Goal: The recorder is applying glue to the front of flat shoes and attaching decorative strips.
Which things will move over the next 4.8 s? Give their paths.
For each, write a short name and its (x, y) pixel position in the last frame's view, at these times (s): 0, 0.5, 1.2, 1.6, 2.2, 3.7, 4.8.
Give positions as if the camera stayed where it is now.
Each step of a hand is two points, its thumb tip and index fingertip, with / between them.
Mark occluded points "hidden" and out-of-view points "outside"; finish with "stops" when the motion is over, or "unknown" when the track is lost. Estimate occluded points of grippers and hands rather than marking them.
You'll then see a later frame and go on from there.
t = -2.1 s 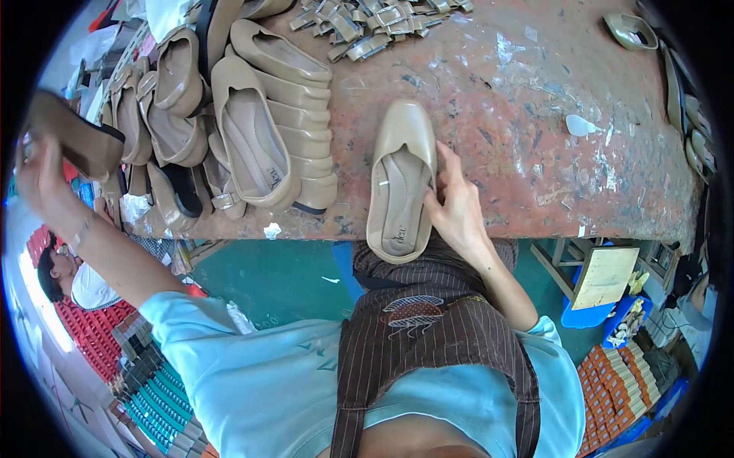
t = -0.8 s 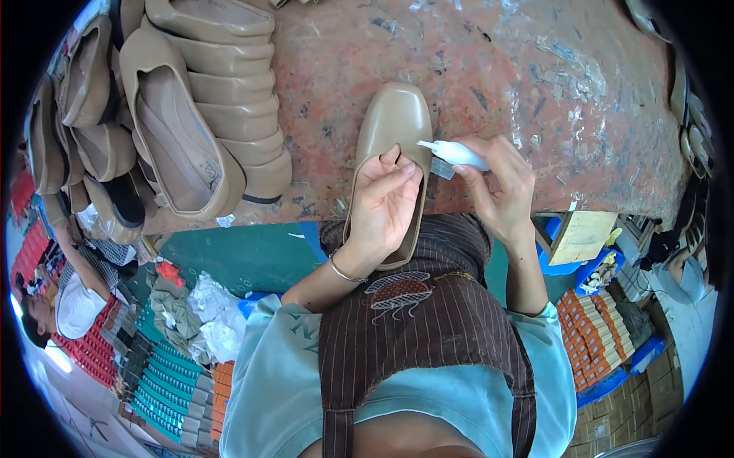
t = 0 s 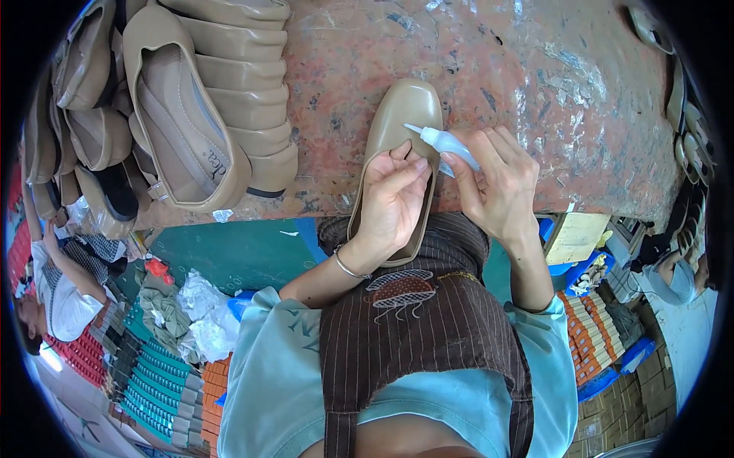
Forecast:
small white glue bottle: (448, 145) (463, 148) (579, 114) stops
beige flat shoe: (183, 112) (183, 112) (183, 112) (183, 112) (183, 112) (183, 112) (412, 126)
left hand: (421, 160)/(420, 140) (415, 161)/(413, 146) (413, 164)/(403, 156) (416, 158)/(403, 152) (408, 153)/(410, 136) unknown
right hand: (453, 155)/(461, 143) (469, 158)/(476, 148) (572, 137)/(613, 149) outside (437, 137)/(443, 102) (261, 112)/(283, 64) (561, 105)/(574, 99)

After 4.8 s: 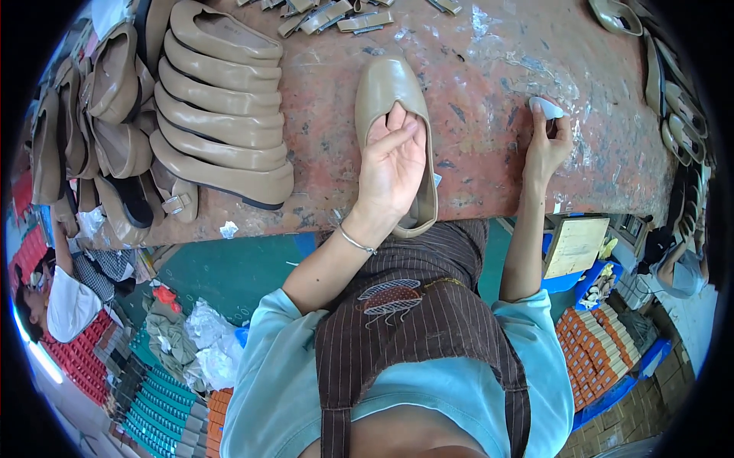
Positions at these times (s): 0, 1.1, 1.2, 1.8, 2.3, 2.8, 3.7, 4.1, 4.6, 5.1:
small white glue bottle: (547, 109) (424, 149) (423, 148) (442, 148) (547, 120) stops
beige flat shoe: (396, 145) (389, 185) (389, 185) (386, 184) (387, 184) (391, 183) (385, 183) (383, 185) (45, 223) (47, 123)
beige decorative buckle strip: hidden hidden hidden hidden outside (446, 1) (393, 138) (395, 135) hidden hidden
left hand: (410, 123)/(399, 103) (408, 184)/(396, 141) (408, 185)/(396, 142) (405, 187)/(392, 152) (403, 183)/(396, 153) (400, 176)/(384, 163) (398, 160)/(406, 149) (395, 139)/(405, 145) unknown
right hand: (532, 108)/(545, 99) (427, 160)/(440, 152) (427, 161)/(441, 153) (447, 161)/(455, 152) (538, 121)/(556, 105) (447, 6)/outside (410, 136)/(409, 131) (416, 139)/(431, 124) (379, 101)/(376, 92) (245, 89)/(251, 76)

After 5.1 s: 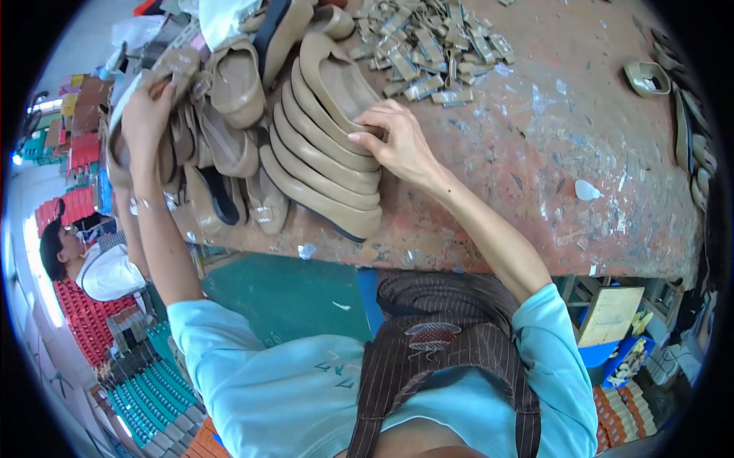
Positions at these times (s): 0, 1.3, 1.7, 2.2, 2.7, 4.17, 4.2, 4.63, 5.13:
small white glue bottle: (587, 191) (572, 194) (502, 192) (496, 189) (505, 191) (576, 167) stops
beige flat shoe: (155, 97) (235, 71) (235, 71) (235, 71) (235, 71) hidden hidden hidden hidden
beige flat shoe: (342, 86) (462, 221) (462, 220) (462, 220) (462, 221) (446, 234) stops
beige decorative buckle strip: (453, 97) (453, 97) hidden hidden hidden (448, 98) (453, 100) (473, 195) (460, 194)
left hand: (171, 82)/(162, 81) (471, 203)/(467, 188) (481, 207)/(474, 180) (483, 207)/(478, 183) (482, 208)/(478, 181) (456, 217)/(451, 210) (458, 216)/(452, 210) (458, 213)/(463, 203) (458, 213)/(465, 201)
right hand: (356, 137)/(361, 127) (561, 195)/(569, 185) (506, 201)/(508, 188) (502, 197)/(505, 189) (509, 197)/(513, 193) (462, 104)/(459, 91) (463, 105)/(460, 93) (483, 194)/(479, 182) (471, 194)/(474, 192)

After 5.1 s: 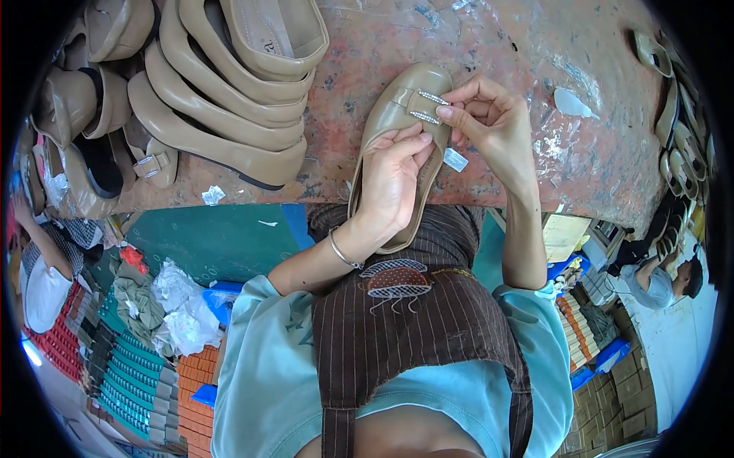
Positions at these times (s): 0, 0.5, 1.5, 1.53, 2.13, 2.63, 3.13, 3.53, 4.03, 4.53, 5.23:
small white glue bottle: (572, 104) (572, 104) (572, 104) (572, 104) (564, 104) (475, 149) (460, 145) (458, 144) (524, 128) (562, 109) (562, 109)
beige flat shoe: (276, 25) (276, 25) (448, 86) (437, 110) (423, 122) (407, 166) (403, 167) (400, 167) (399, 167) (401, 168) (394, 165)
left hand: (423, 133)/(431, 116) (423, 108)/(434, 109) (263, 60)/outside (377, 135)/(378, 50) (439, 95)/(431, 64) (421, 163)/(412, 133) (428, 163)/(422, 120) (428, 161)/(420, 119) (421, 163)/(413, 129) (418, 161)/(410, 149) (410, 148)/(404, 140)
right hand: (442, 108)/(446, 106) (440, 111)/(461, 98) (401, 182)/(416, 179) (397, 201)/(409, 197) (548, 98)/(559, 94) (460, 157)/(474, 138) (448, 153)/(463, 145) (449, 153)/(464, 147) (504, 141)/(510, 137) (553, 130)/(576, 128) (482, 81)/(496, 78)

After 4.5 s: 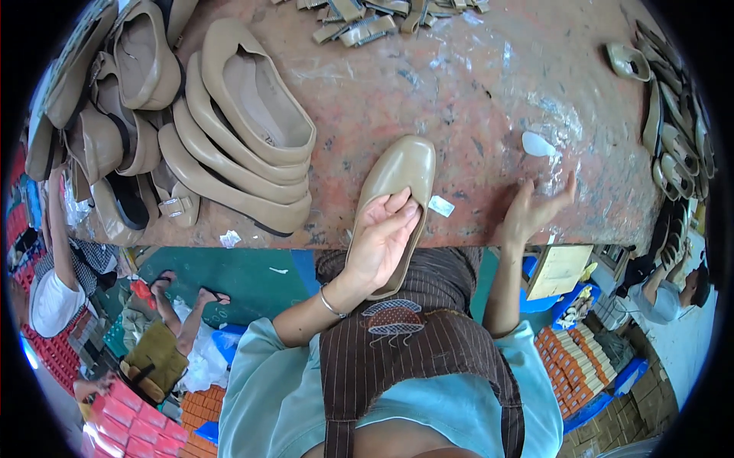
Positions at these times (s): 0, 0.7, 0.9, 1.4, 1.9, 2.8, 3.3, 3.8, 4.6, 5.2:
small white glue bottle: (538, 144) (538, 144) (538, 144) (538, 144) (538, 144) (538, 144) (538, 144) (538, 144) (455, 186) (441, 184)
beige flat shoe: (258, 93) (258, 93) (258, 93) (258, 93) (258, 93) (258, 93) (433, 111) (422, 191) (395, 211) (395, 211)
beige decorative buckle strip: hidden (456, 123) (455, 128) (415, 170) (407, 170) hidden hidden hidden hidden hidden
left hand: (408, 209)/(400, 198) (401, 198)/(396, 191) (402, 194)/(400, 190) (405, 192)/(411, 182) (402, 190)/(412, 184) unknown
right hand: (532, 165)/(554, 158) (463, 129)/(475, 125) (463, 141)/(470, 133) (432, 185)/(433, 162) (420, 186)/(422, 163) (286, 160)/(287, 130) (382, 220)/(393, 223) (535, 163)/(553, 159) (451, 197)/(460, 181) (441, 194)/(451, 184)

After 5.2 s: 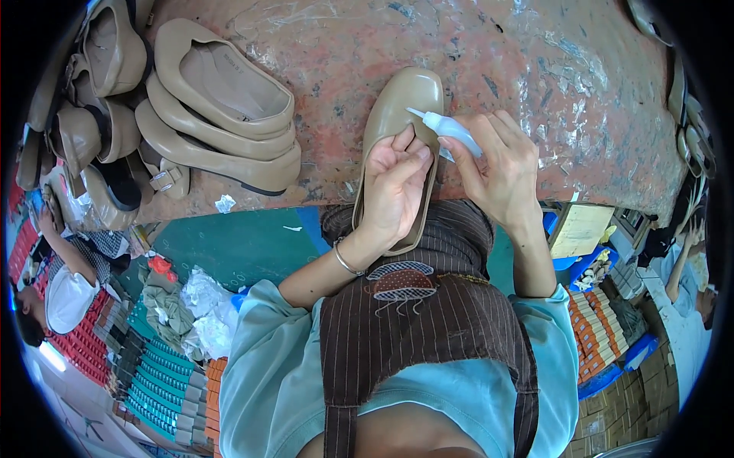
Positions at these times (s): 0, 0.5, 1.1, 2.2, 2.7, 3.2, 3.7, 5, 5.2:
small white glue bottle: (448, 128) (472, 131) (554, 87) (554, 87) (554, 87) (554, 87) (554, 87) (504, 106) (482, 103)
beige flat shoe: (398, 160) (398, 160) (397, 162) (400, 159) (400, 161) (403, 193) hidden hidden hidden
beige flat shoe: (224, 79) (224, 79) (224, 79) (224, 79) (224, 79) (224, 79) (220, 73) (413, 130) (412, 129)
beige decorative buckle strip: hidden hidden hidden (419, 110) (416, 108) (390, 192) hidden hidden hidden
left hand: (424, 149)/(421, 116) (420, 148)/(416, 129) (422, 151)/(407, 151) (418, 143)/(420, 119) (413, 118)/(425, 108) (366, 189)/(384, 168) unknown
right hand: (449, 140)/(461, 128) (476, 140)/(483, 128) (561, 116)/(591, 108) (439, 112)/(438, 101) (436, 109)/(449, 103) (489, 108)/(486, 100) (250, 117)/(261, 106) (493, 112)/(501, 98) (483, 115)/(491, 97)

